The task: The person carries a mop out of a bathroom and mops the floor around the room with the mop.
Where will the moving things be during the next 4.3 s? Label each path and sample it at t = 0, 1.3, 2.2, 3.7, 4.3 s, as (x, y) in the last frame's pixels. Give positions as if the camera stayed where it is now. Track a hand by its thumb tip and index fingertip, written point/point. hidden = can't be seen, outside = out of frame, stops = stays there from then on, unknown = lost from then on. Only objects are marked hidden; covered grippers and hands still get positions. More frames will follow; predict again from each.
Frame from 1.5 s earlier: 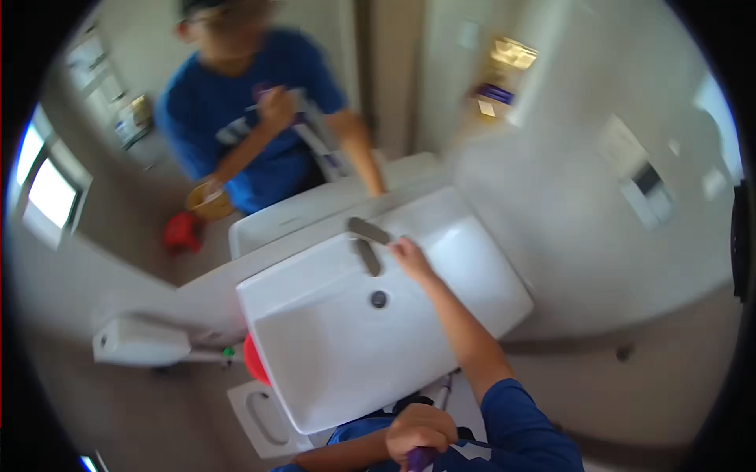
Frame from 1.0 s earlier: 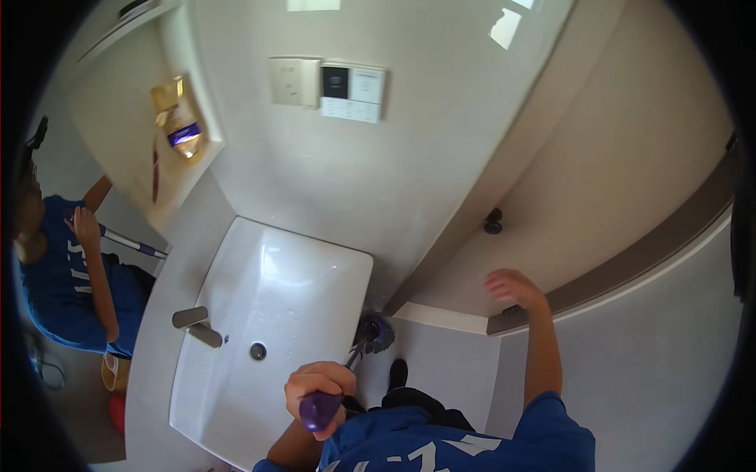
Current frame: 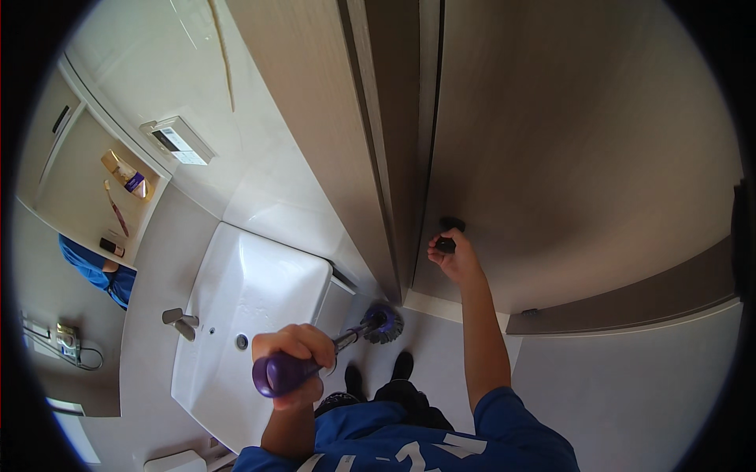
purple spin mop: (339, 343) (362, 309) (566, 205) (473, 17) (418, 9)
brown wooden door with black handle: (567, 159) (623, 419) (646, 380) hidden hidden
left hand: (279, 419)/(296, 346) (381, 310)/(371, 313) (581, 198)/(563, 219) (481, 22)/(479, 25) (417, 4)/(416, 7)
right hand: (446, 232)/(440, 238) outside/(538, 463) outside (577, 192)/(574, 199) (523, 118)/(522, 124)

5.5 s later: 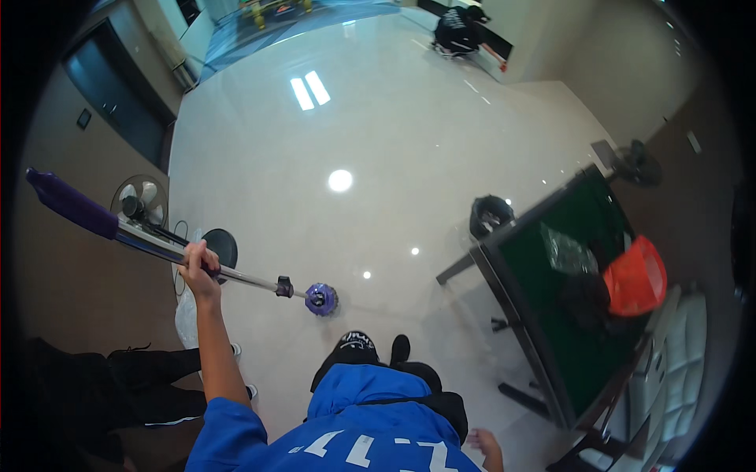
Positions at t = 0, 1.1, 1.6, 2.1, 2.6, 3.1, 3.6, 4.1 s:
purple spin mop: (197, 261) (252, 46) (278, 18) (283, 2) outside outside outside outside
left hand: (201, 243)/(201, 262) (254, 42)/(252, 47) (282, 17)/(280, 19) (286, 2)/(285, 3) outside outside outside outside
right hand: (477, 430)/(471, 430) (430, 118)/(427, 124) (399, 105)/(395, 109) (381, 44)/(380, 47) (359, 26)/(359, 29) (360, 13)/(359, 16) (345, 13)/(344, 16) (350, 12)/(349, 14)

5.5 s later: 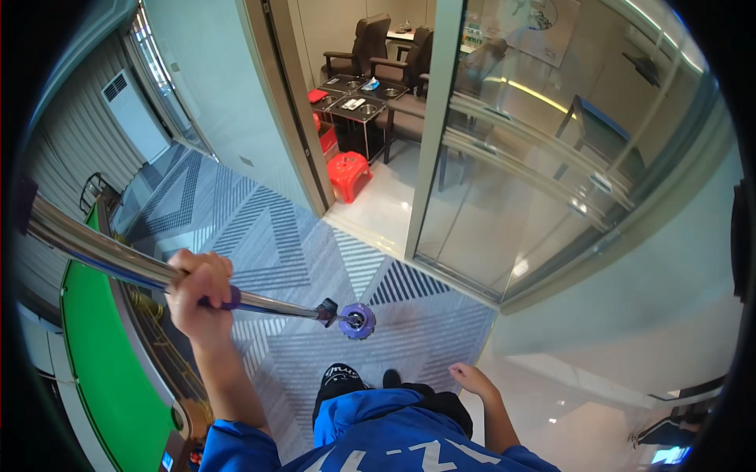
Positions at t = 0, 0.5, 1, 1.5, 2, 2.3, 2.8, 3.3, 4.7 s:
purple spin mop: (198, 290) (288, 66) (368, 36) (456, 46) (503, 77) (506, 94) (501, 111) (499, 107) (511, 120)
left hand: (206, 277)/(204, 297) (294, 65)/(290, 70) (382, 41)/(375, 43) (462, 54)/(457, 51) (510, 85)/(504, 83) (513, 103)/(510, 102) (506, 84)/(505, 82) (498, 86)/(501, 85) (509, 74)/(509, 75)
right hand: (451, 375)/(451, 371) (413, 259)/(411, 261) (414, 201)/(412, 205) (397, 160)/(399, 165) (445, 137)/(446, 146) (483, 139)/(497, 149) (493, 133)/(495, 137) (491, 123)/(493, 125) (501, 156)/(504, 158)

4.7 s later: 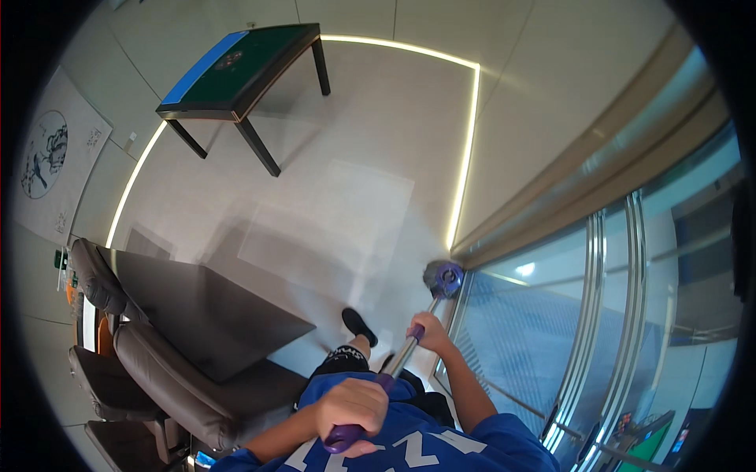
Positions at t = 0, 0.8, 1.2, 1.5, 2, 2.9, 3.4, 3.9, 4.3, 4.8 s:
purple spin mop: (402, 356) (352, 220) (328, 173) (296, 147) (224, 103) (126, 169) (161, 191) (141, 154) (143, 119) (160, 101)
left hand: (381, 442)/(366, 432) (291, 181)/(286, 187) (276, 119)/(270, 125) (247, 95)/(242, 95) (182, 59)/(185, 62) (83, 148)/(86, 142) (118, 171)/(118, 167) (107, 129)/(109, 124) (111, 85)/(118, 78) (116, 80)/(124, 75)
right hand: (407, 335)/(414, 332) (381, 257)/(387, 252) (359, 215)/(365, 213) (328, 190)/(335, 190) (253, 141)/(256, 145) (164, 183)/(163, 191) (200, 207)/(201, 212) (172, 175)/(172, 186) (165, 149)/(165, 153) (183, 127)/(185, 129)

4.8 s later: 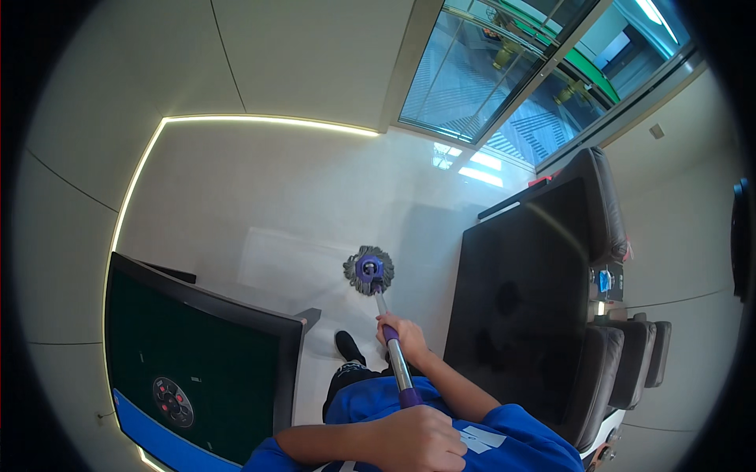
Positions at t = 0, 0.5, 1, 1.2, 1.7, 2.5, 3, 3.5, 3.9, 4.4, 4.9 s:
purple spin mop: (396, 354) (425, 271) (413, 193) (384, 155) (350, 108) (383, 53) (348, 28) (315, 78) (298, 109) (280, 57) (265, 68)
left hand: outside/(435, 467) (482, 342)/(474, 341) (433, 232)/(438, 219) (385, 157)/(381, 151) (316, 75)/(314, 81) (363, 12)/(358, 15) outside (312, 19)/(313, 25) (290, 50)/(292, 53) outside (218, 43)/(226, 36)
right hand: (381, 335)/(383, 329) (400, 261)/(401, 256) (391, 205)/(394, 195) (370, 175)/(375, 164) (353, 137)/(360, 127) (379, 84)/(384, 83) (337, 64)/(343, 65) (308, 122)/(314, 125) (297, 156)/(305, 157) (278, 101)/(283, 104) (275, 89)/(278, 93)

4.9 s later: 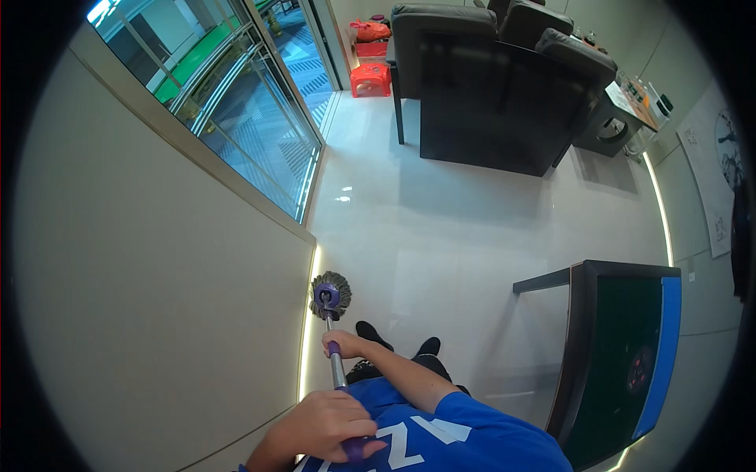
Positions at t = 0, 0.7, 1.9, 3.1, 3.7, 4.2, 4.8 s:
purple spin mop: (337, 365) (424, 388) (297, 438) (424, 451) outside outside outside
left hand: (381, 443)/(362, 435) (386, 463)/(368, 457) outside outside outside outside outside
right hand: (325, 355)/(331, 350) (431, 374)/(437, 369) (306, 414)/(311, 409) (434, 424)/(442, 421) (363, 457)/(358, 452) (293, 457)/(295, 455) outside

